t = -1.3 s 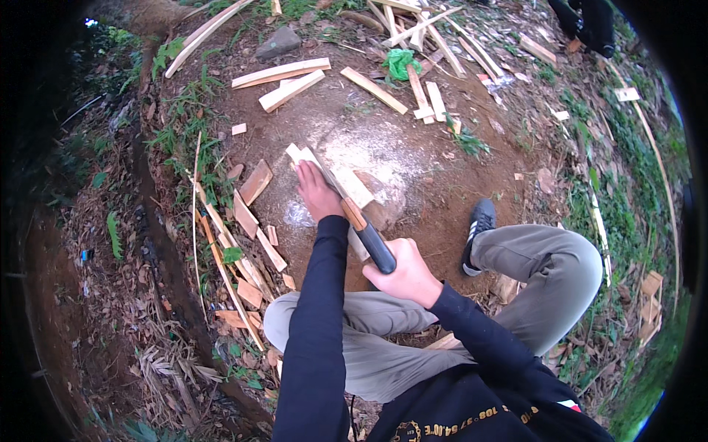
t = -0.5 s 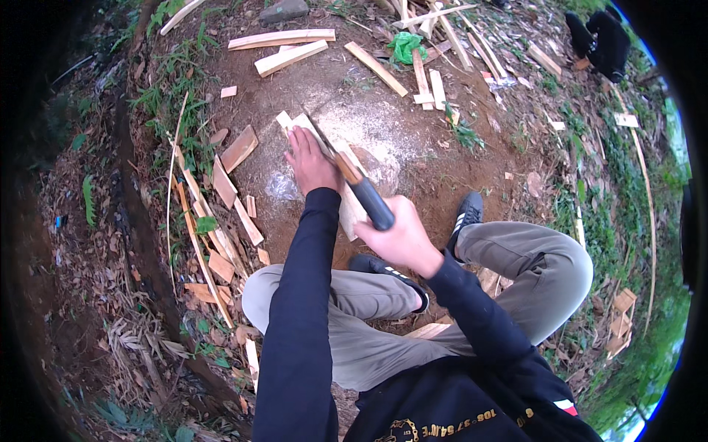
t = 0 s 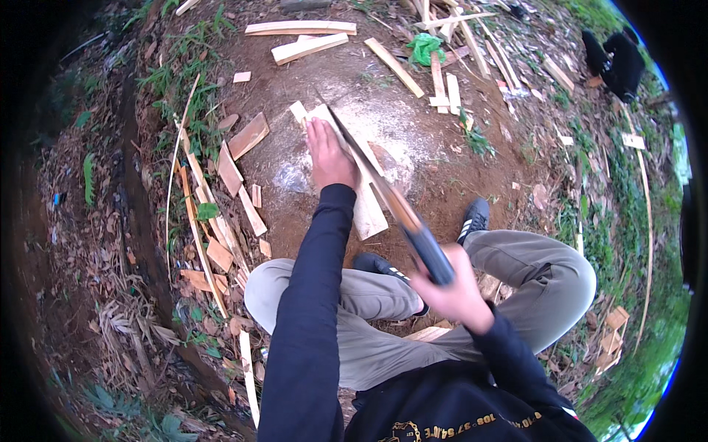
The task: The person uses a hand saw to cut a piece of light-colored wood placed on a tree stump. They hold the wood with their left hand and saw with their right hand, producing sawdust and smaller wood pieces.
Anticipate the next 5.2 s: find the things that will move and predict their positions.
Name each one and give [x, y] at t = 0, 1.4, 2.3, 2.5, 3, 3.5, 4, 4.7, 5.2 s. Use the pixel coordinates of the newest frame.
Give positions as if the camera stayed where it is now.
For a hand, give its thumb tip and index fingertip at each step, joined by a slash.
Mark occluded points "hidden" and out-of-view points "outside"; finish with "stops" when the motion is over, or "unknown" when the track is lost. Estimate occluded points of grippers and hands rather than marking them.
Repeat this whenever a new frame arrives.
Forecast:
hand saw with wooden and black handle: [383, 186] [370, 185] [360, 171] [383, 199] [364, 166] [356, 161] [368, 166] [431, 150] [475, 136]
long light wooden plank: [355, 173] [339, 177] [349, 172] [355, 174] [366, 173] [357, 171] [344, 166] [294, 90] [315, 108]
left hand: [342, 144]/[327, 121] [331, 143]/[323, 119] [337, 139]/[328, 117] [337, 144]/[327, 119] [338, 140]/[329, 117] [334, 145]/[325, 120] [335, 147]/[309, 140] [299, 107]/[277, 87] [353, 121]/[336, 111]
right hand: [409, 270]/[426, 271] [385, 264]/[400, 266] [371, 246]/[388, 247] [398, 291]/[416, 297] [384, 252]/[402, 259] [376, 234]/[393, 241] [388, 236]/[401, 244] [445, 233]/[458, 241] [475, 223]/[487, 232]

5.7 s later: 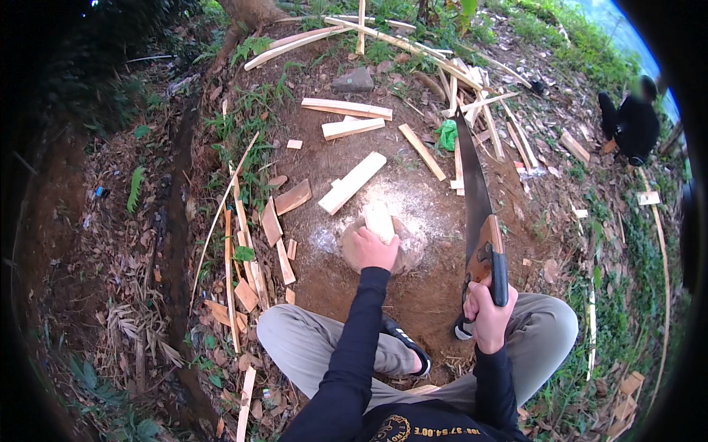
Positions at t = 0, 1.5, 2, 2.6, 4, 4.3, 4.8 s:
hand saw with wooden and black handle: [480, 214] [444, 259] [415, 266] [407, 269] [412, 261] [410, 262] [408, 270]
left hand: [396, 233]/[367, 231] [377, 235]/[363, 234] [381, 232]/[366, 230] [396, 250]/[367, 208] [374, 213]/[369, 210] stops
right hand: [473, 282]/[482, 293] [439, 307]/[449, 316] [424, 324]/[435, 333] [425, 331]/[433, 334] [435, 328]/[441, 330] [433, 329]/[438, 329] [430, 338]/[437, 339]

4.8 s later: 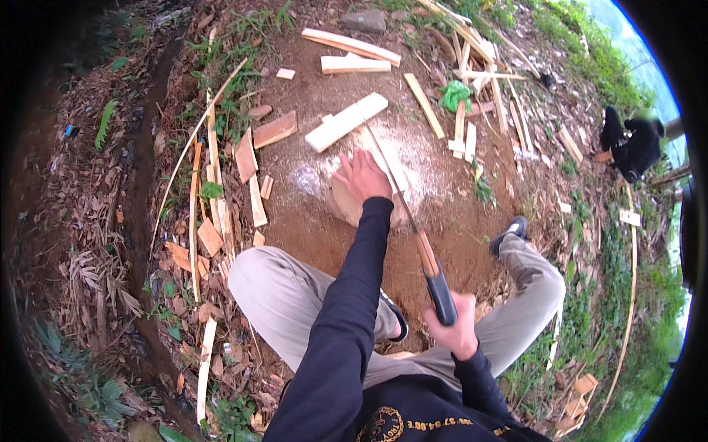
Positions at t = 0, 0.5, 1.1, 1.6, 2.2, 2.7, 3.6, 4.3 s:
hand saw with wooden and black handle: [413, 223] [413, 208] [419, 214] [415, 208] [438, 196] [422, 196] [435, 206] [424, 206]
short light wooden board: [388, 170] [393, 171] [395, 171] [393, 169] [408, 175] [396, 178] stops
left hand: [370, 154]/[363, 149] [374, 155]/[369, 151] [373, 156]/[369, 148] [369, 156]/[368, 148] [379, 171]/[378, 152] [384, 161]/[376, 152] [389, 171]/[375, 156] [391, 187]/[384, 163]
right hand: [429, 304]/[437, 307] [427, 292]/[434, 295] [436, 293]/[440, 295] [433, 288]/[440, 292] [449, 275]/[459, 281] [444, 278]/[452, 281] [449, 282]/[456, 287] [444, 283]/[448, 286]

